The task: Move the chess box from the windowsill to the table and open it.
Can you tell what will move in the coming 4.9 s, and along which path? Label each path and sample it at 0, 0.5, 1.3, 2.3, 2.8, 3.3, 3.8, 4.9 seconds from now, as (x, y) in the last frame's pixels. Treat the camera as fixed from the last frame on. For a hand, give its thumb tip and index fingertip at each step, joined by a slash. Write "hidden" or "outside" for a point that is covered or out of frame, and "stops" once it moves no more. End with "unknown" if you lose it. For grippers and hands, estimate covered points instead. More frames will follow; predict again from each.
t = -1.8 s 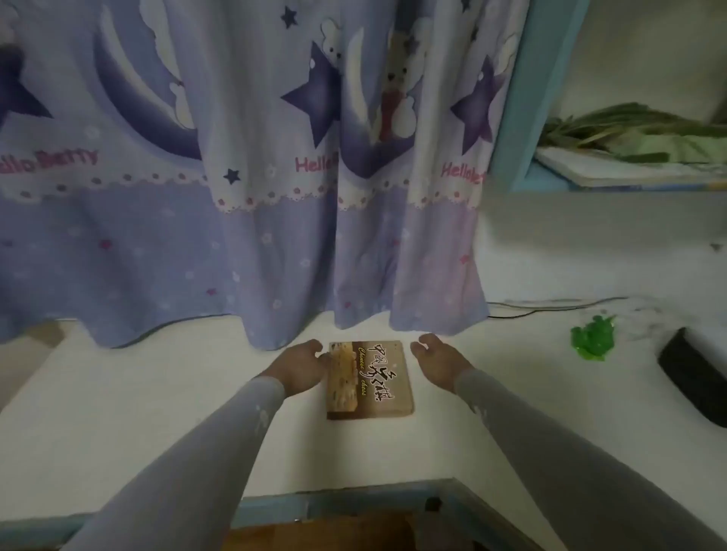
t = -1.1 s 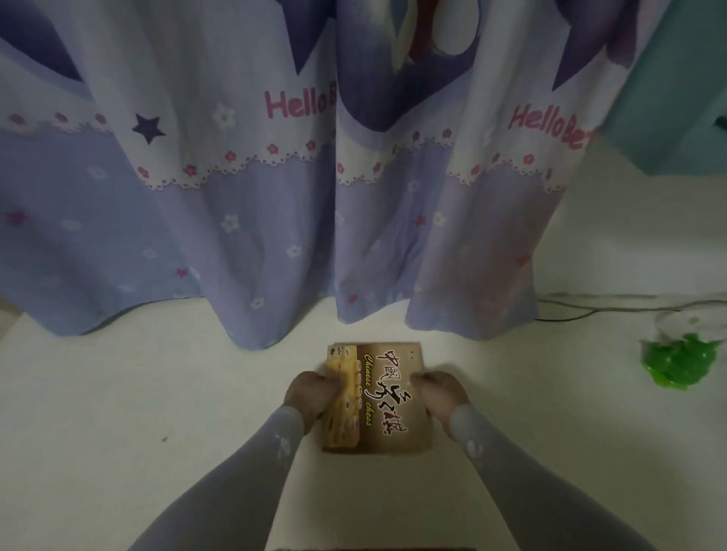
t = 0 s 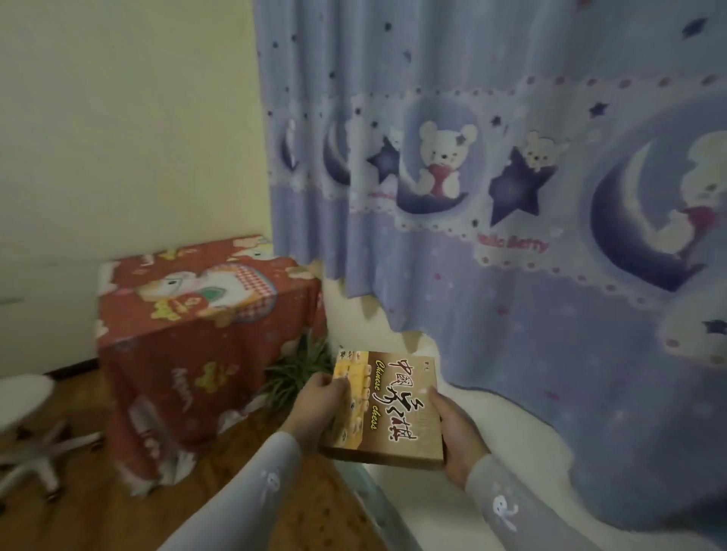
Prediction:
brown and yellow Chinese chess box lid: (385, 407) (167, 374) (16, 311) (89, 244) (154, 247) (186, 268) (184, 273) (193, 271)
left hand: (343, 374)/(341, 377) (118, 354)/(121, 358) outside (69, 230)/(72, 233) (143, 237)/(150, 238) (181, 261)/(186, 260) (181, 266)/(183, 265) (186, 260)/(189, 260)
right hand: (424, 391)/(409, 396) (201, 352)/(195, 360) (41, 291)/(49, 288) (103, 239)/(108, 235) (159, 248)/(172, 247) (187, 268)/(195, 265) (185, 272)/(193, 270) (192, 273)/(199, 271)

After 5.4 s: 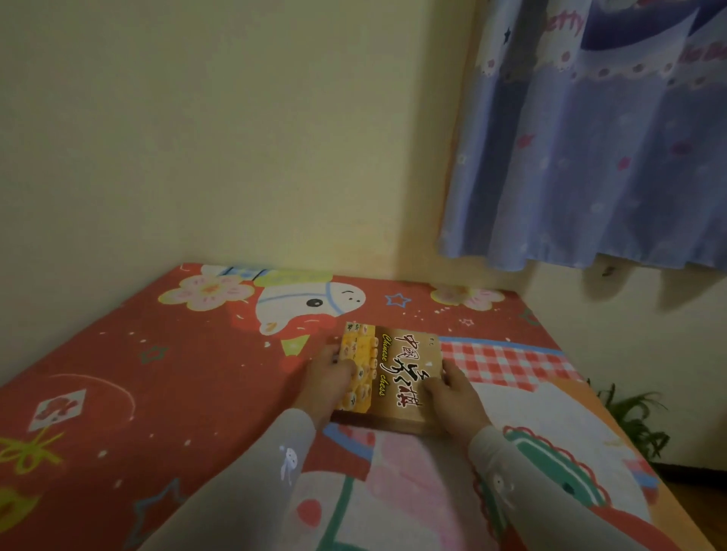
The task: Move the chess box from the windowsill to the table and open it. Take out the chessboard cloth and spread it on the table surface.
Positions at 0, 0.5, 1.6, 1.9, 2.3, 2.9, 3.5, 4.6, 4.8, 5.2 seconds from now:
brown and yellow Chinese chess box lid: (390, 376) (387, 360) (174, 401) stops
translucent chessboard cloth with red grid: hidden hidden (370, 354) (386, 359) (380, 373) (402, 465) (392, 454) (367, 404) (364, 388) (368, 387)
left hand: (351, 368)/(360, 352) (350, 349)/(365, 341) (293, 349)/(296, 342) (364, 351)/(362, 334) (379, 325)/(385, 325) (370, 375)/(362, 379) (302, 312)/(296, 313) (240, 295)/(249, 304) (230, 286)/(243, 287) (213, 286)/(224, 273)
right hand: (426, 381)/(421, 373) (425, 356)/(419, 356) (353, 366)/(356, 364) (378, 376)/(396, 373) (421, 347)/(420, 368) (472, 375)/(447, 386) (446, 388)/(424, 393) (525, 346)/(503, 343) (540, 333)/(517, 328) (580, 308)/(542, 295)

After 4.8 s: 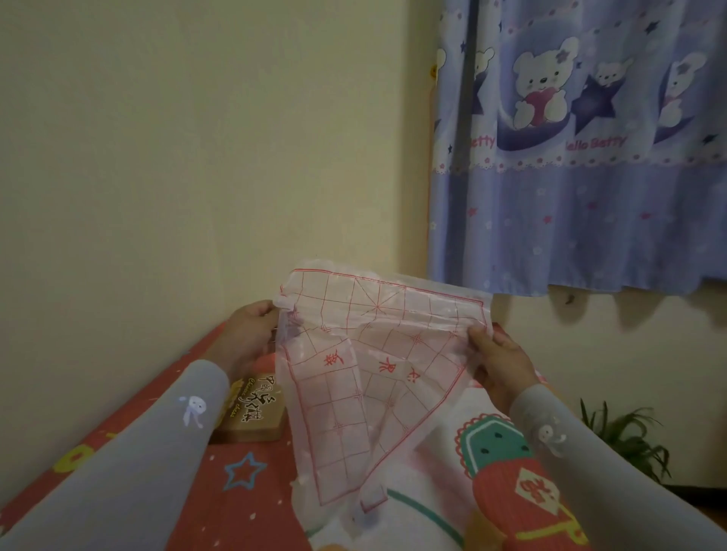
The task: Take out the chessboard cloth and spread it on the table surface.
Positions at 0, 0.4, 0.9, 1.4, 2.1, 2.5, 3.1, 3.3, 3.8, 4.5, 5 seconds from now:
translucent chessboard cloth with red grid: (370, 367) (372, 361) (385, 429) (356, 542) (348, 533) (371, 525) (369, 545) outside outside (383, 529) (408, 527)
left hand: (292, 312)/(298, 313) (286, 310)/(291, 303) (253, 460)/(265, 459) (263, 491)/(271, 503) (294, 496)/(275, 495) (333, 507)/(320, 461) (328, 476)/(313, 464) (351, 496)/(348, 469) (335, 478)/(318, 469) (330, 477)/(312, 464) (333, 475)/(326, 446)
right hand: (470, 327)/(459, 326) (482, 307)/(467, 304) (469, 422)/(468, 434) (450, 499)/(448, 534) (397, 547)/(417, 492) (423, 518)/(438, 467) outside/(430, 483) outside/(429, 484) (433, 493)/(438, 458) (428, 513)/(437, 465) (460, 518)/(467, 471)

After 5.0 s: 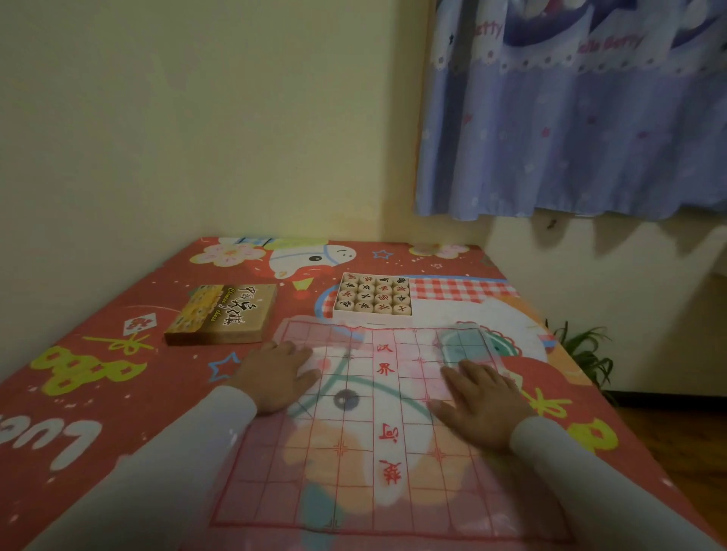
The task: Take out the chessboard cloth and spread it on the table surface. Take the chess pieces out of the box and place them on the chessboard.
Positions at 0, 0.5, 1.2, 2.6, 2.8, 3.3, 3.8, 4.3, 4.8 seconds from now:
translucent chessboard cloth with red grid: (386, 412) (392, 423) (387, 429) (393, 421) stops
handful of round wooden chess pieces: hidden hidden (374, 294) (375, 287) (376, 286) (376, 289) (376, 288) (376, 283) (376, 275)
left hand: (317, 369)/(310, 348) (342, 349)/(338, 329) (326, 344)/(314, 324) (372, 300)/(367, 294) (372, 302)/(368, 293) (359, 296)/(355, 277) (348, 290)/(357, 274) (371, 291)/(372, 276) (368, 284)/(364, 264)
right hand: (435, 400)/(443, 366) (447, 364)/(454, 337) (453, 354)/(456, 333) (376, 303)/(386, 295) (376, 301)/(384, 295) (400, 288)/(402, 279) (396, 298)/(397, 283) (379, 295)/(379, 277) (380, 286)/(383, 266)

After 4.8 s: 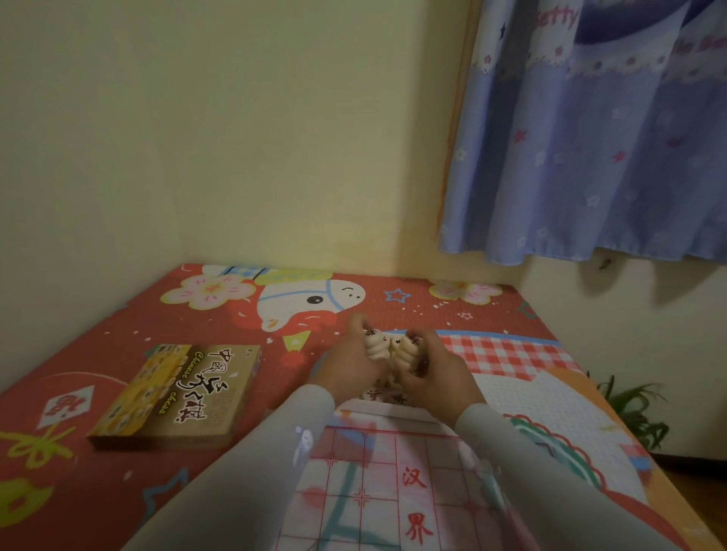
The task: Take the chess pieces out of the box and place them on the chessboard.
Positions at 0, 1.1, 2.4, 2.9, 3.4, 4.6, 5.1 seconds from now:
handful of round wooden chess pieces: (392, 351) (359, 434) (413, 454) (428, 461) (437, 478) (383, 461) (379, 468)
round wooden chess piece, red 士: hidden hidden (615, 510) outside stops
round wooden chess piece, red 兵: hidden hidden (413, 427) (429, 437) (438, 451) (460, 439) (457, 442)
left hand: (380, 361)/(376, 332) (357, 401)/(388, 405) (420, 411)/(439, 423) (436, 418)/(455, 428) (446, 431)/(460, 445) (388, 410)/(405, 420) (383, 416)/(403, 430)
right hand: (397, 367)/(402, 337) (357, 412)/(348, 395) (588, 510)/(597, 488) outside/(604, 536) (551, 513)/(556, 482) (467, 437)/(465, 429) (437, 440)/(439, 430)

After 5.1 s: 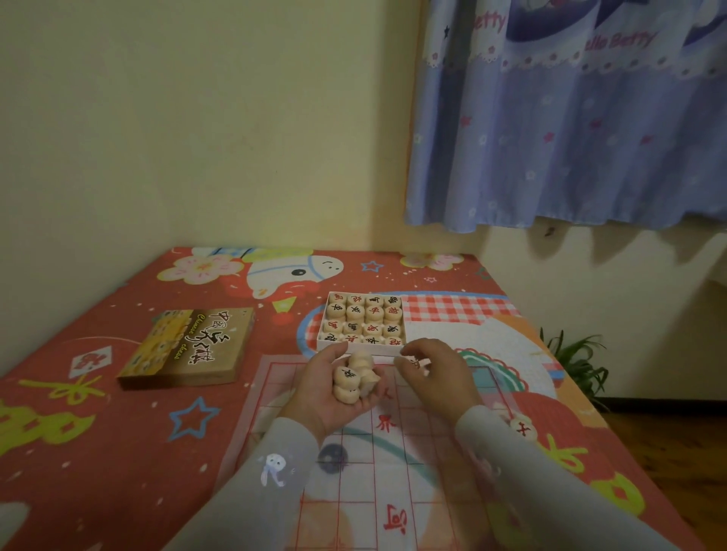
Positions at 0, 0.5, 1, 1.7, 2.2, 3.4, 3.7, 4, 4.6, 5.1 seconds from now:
handful of round wooden chess pieces: (354, 379) (344, 394) (277, 372) (280, 372) (289, 380) (398, 418) (400, 427) (407, 432) (384, 407) (331, 394)
round wooden chess piece, black 卒: (348, 376) (349, 395) (382, 370) (337, 363) hidden (345, 369) stops
round wooden chess piece, red 帅: hidden hidden (266, 388) (267, 386) (281, 396) (564, 477) (544, 472) stops
left hand: (357, 342)/(373, 354) (349, 350)/(375, 363) (269, 333)/(296, 345) (269, 332)/(295, 344) (288, 336)/(329, 352) (400, 393)/(416, 413) (407, 401)/(414, 417) (427, 409)/(425, 419) (404, 423)/(406, 379) (342, 373)/(334, 349)
right hand: (398, 358)/(400, 352) (343, 399)/(346, 385) (376, 372)/(376, 368) (336, 362)/(337, 364) (288, 398)/(290, 387) (550, 466)/(561, 465) (526, 465)/(536, 463) (512, 428)/(516, 436) (386, 404)/(400, 387) (393, 409)/(400, 388)

